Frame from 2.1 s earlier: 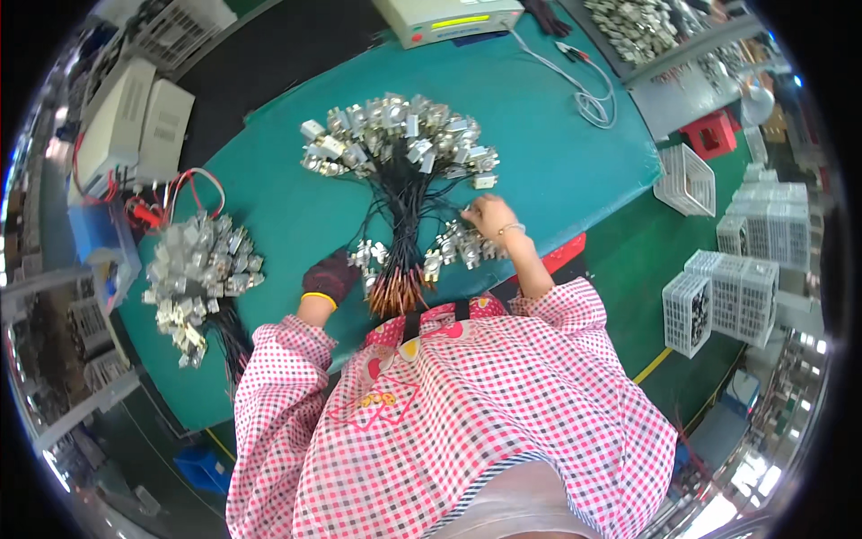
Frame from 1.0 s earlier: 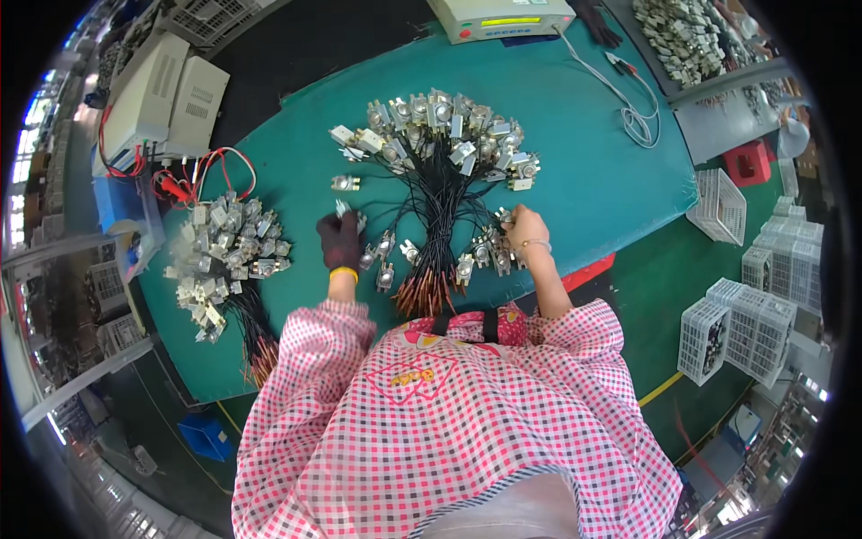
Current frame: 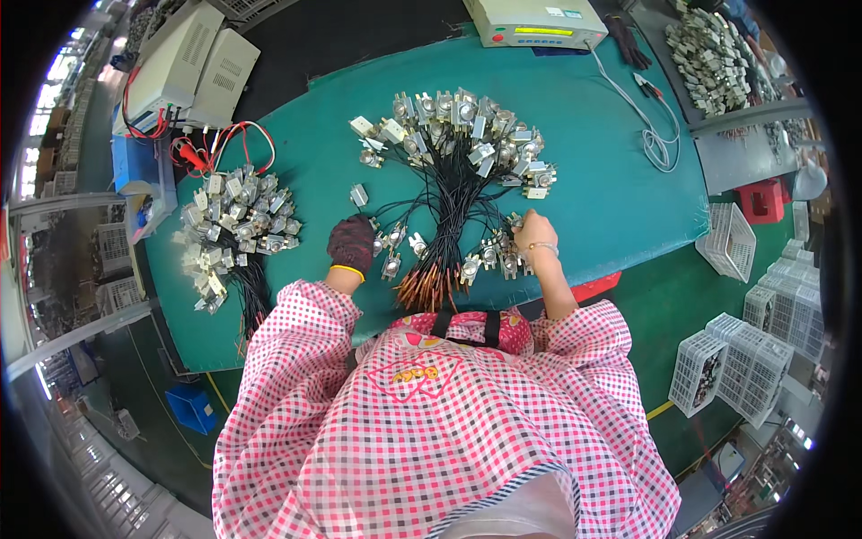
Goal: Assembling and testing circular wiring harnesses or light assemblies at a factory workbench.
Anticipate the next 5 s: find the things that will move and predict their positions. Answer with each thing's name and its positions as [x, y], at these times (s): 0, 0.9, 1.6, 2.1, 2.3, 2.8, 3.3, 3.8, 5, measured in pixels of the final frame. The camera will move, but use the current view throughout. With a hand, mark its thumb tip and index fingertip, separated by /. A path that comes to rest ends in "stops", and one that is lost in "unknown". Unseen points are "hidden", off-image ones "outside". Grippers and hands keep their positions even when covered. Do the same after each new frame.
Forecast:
left hand: [368, 233]/[359, 223] [355, 240]/[351, 234] [354, 239]/[338, 232] [359, 246]/[348, 238] [356, 251]/[349, 240] [364, 248]/[353, 236] [382, 172]/[363, 157] [384, 233]/[364, 233] [383, 233]/[362, 230]
right hand: [516, 230]/[528, 222] [523, 217]/[537, 206] [535, 206]/[545, 200] [538, 222]/[544, 215] [538, 215]/[546, 208] [539, 215]/[551, 209] [537, 199]/[548, 187] [535, 213]/[547, 208] [519, 194]/[529, 203]

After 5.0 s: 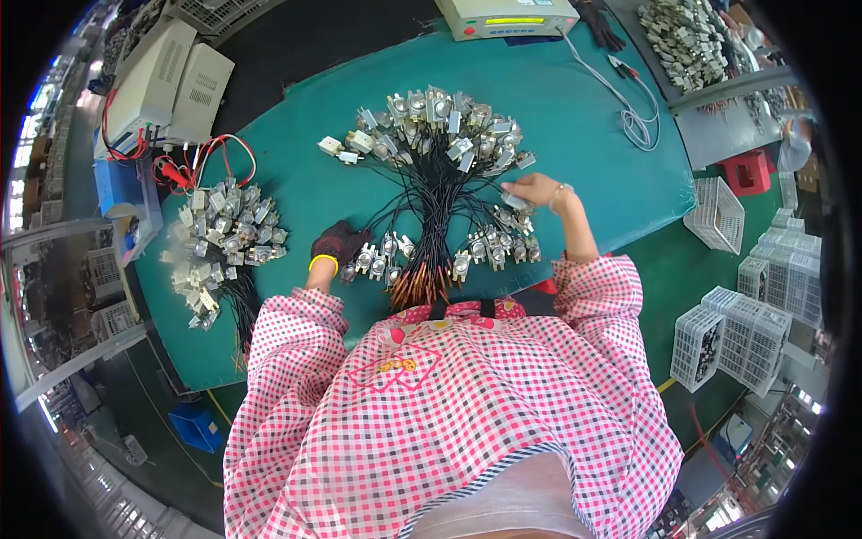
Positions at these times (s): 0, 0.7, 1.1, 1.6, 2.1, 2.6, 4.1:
left hand: [369, 234]/[348, 233] [332, 165]/[330, 137] [326, 213]/[311, 211] [332, 226]/[321, 217] [360, 174]/[350, 146] [355, 215]/[338, 216] [352, 194]/[333, 193]
right hand: [502, 184]/[513, 193] [516, 189]/[521, 179] [515, 189]/[523, 178] [518, 204]/[523, 195] [528, 167]/[539, 177] [532, 194]/[542, 188] [521, 172]/[524, 161]

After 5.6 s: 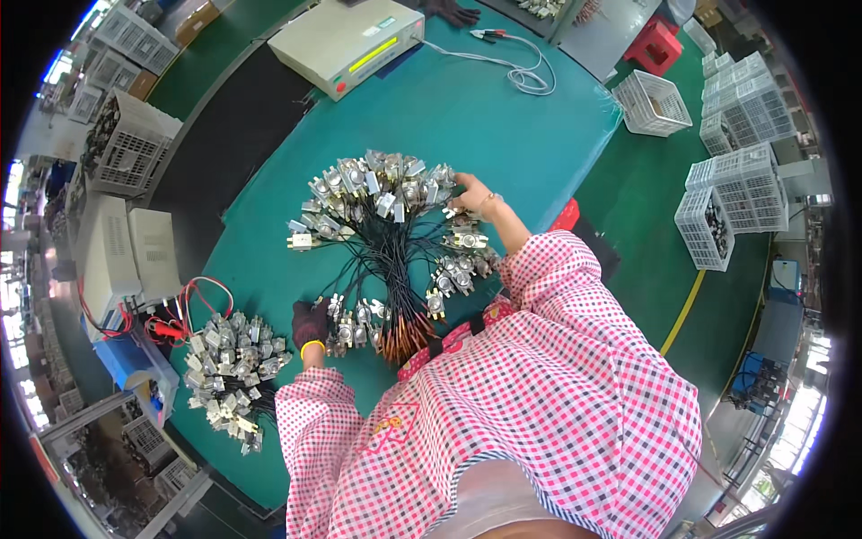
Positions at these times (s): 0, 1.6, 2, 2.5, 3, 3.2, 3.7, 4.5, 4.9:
right hand: [449, 203]/[453, 179] [454, 187]/[455, 166] [476, 201]/[487, 187] [439, 198]/[446, 190] [439, 221]/[454, 219] [431, 211]/[440, 207] [439, 207]/[445, 190] [444, 228]/[456, 210] [450, 189]/[456, 182]

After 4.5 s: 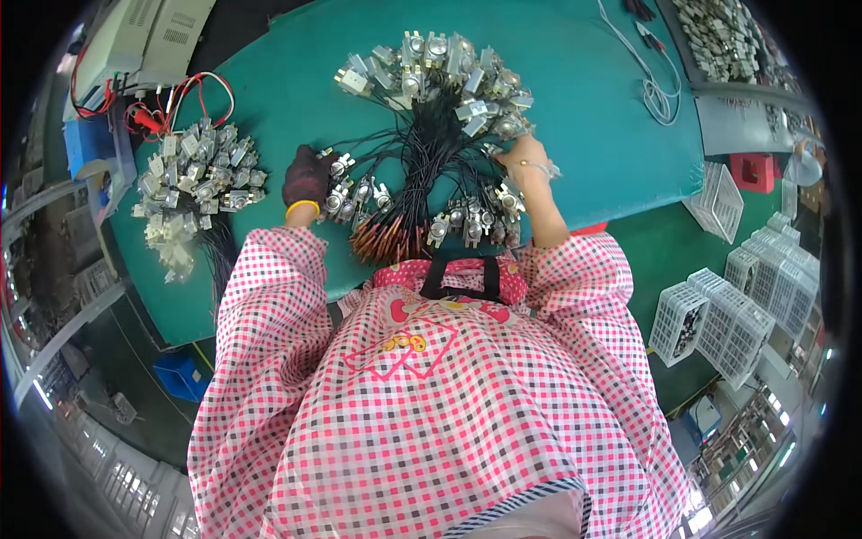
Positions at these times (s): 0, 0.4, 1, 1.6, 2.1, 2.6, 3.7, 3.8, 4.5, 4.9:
bundle of black wires with metal sockets: [431, 141] [425, 135] [425, 142] [423, 143] [419, 144] [420, 144] [427, 155] stops
left hand: [337, 154]/[311, 157] [334, 149]/[308, 148] [351, 99]/[341, 58] [343, 107]/[317, 115] [334, 91]/[319, 91] [344, 126]/[328, 118] [341, 143]/[323, 136] [341, 144]/[323, 137] [382, 94]/[367, 70] [336, 131]/[318, 118]
right hand: [493, 155]/[513, 147] [523, 126]/[532, 124] [521, 161]/[527, 153] [513, 180]/[526, 175] [499, 150]/[516, 135] [498, 154]/[512, 149] [503, 166]/[508, 165] [503, 171]/[507, 170] [504, 152]/[521, 160] [503, 159]/[525, 154]

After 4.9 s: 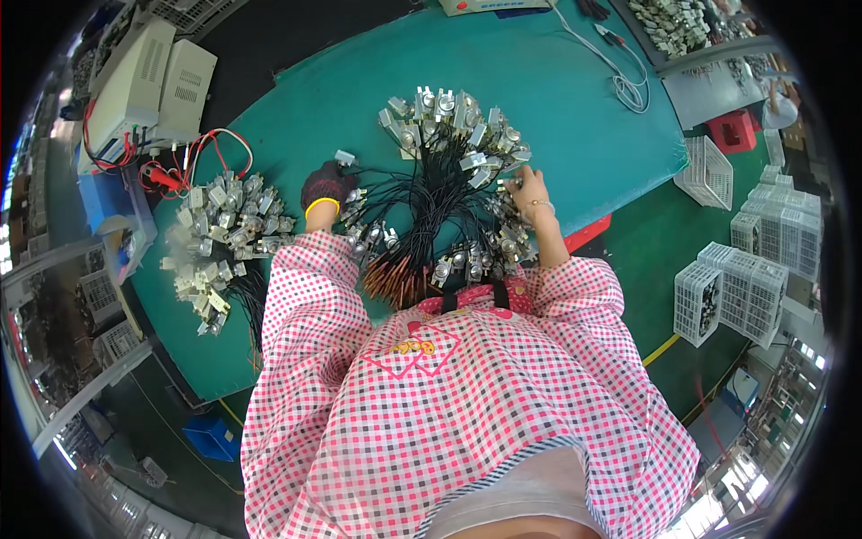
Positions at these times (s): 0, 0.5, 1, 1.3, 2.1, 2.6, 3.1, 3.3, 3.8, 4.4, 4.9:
left hand: [353, 177]/[334, 168] [357, 184]/[335, 178] [358, 174]/[347, 156] [357, 174]/[342, 161] [350, 165]/[336, 163] [356, 167]/[349, 156] [352, 182]/[339, 179] [350, 189]/[339, 189] [343, 189]/[342, 179] [373, 161]/[368, 146] [363, 158]/[345, 152]
right hand: [506, 181]/[524, 172] [511, 196]/[525, 187] [521, 172]/[529, 153] [516, 157]/[526, 152] [518, 133]/[526, 119] [423, 143]/[425, 124] [366, 163]/[355, 152] [356, 175]/[354, 170] [368, 185]/[350, 176] [419, 139]/[400, 128] [444, 132]/[439, 107]

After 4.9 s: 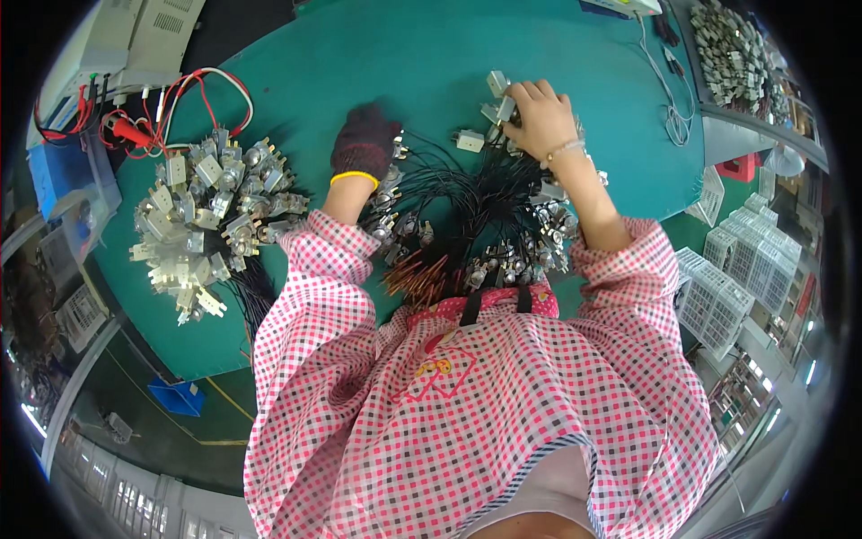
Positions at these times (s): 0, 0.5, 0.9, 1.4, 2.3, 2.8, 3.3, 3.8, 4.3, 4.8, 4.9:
bundle of black wires with metal sockets: [478, 193] [482, 193] [487, 188] [488, 188] [479, 185] [464, 191] [477, 187] [471, 186] [465, 190] [455, 187] [458, 183]
left hand: [398, 125]/[374, 111] [472, 145]/[476, 134] [485, 102]/[490, 74] [511, 115]/[494, 94] [466, 136]/[471, 107] [405, 129]/[391, 124] [442, 145]/[429, 140] [452, 144]/[448, 131] [396, 128]/[361, 102] [396, 122]/[380, 80] [405, 127]/[392, 88]
right hand: [509, 122]/[512, 94] [511, 127]/[508, 95] [517, 127]/[505, 91] [525, 83]/[512, 60] [506, 101]/[461, 70] [444, 104]/[413, 76] [500, 104]/[487, 100] [471, 89]/[456, 69] [450, 110]/[424, 81] [416, 99]/[413, 79] [422, 99]/[416, 80]

